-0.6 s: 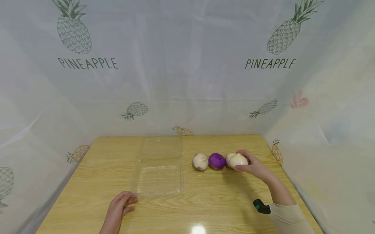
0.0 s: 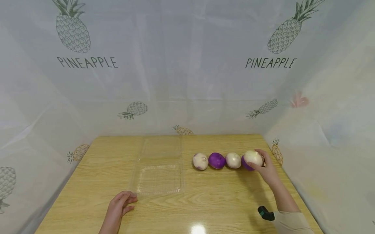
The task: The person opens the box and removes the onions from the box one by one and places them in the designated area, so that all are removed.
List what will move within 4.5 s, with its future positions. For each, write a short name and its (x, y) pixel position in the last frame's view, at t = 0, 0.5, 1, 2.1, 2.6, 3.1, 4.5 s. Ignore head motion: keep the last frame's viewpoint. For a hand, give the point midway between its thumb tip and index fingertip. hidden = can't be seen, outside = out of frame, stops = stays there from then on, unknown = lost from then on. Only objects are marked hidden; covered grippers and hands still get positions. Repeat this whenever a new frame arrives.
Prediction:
white onion: (253, 159) (263, 158) (266, 160) stops
right hand: (255, 157) (267, 157) (272, 159) (273, 162) (272, 161) (270, 162) (274, 160)

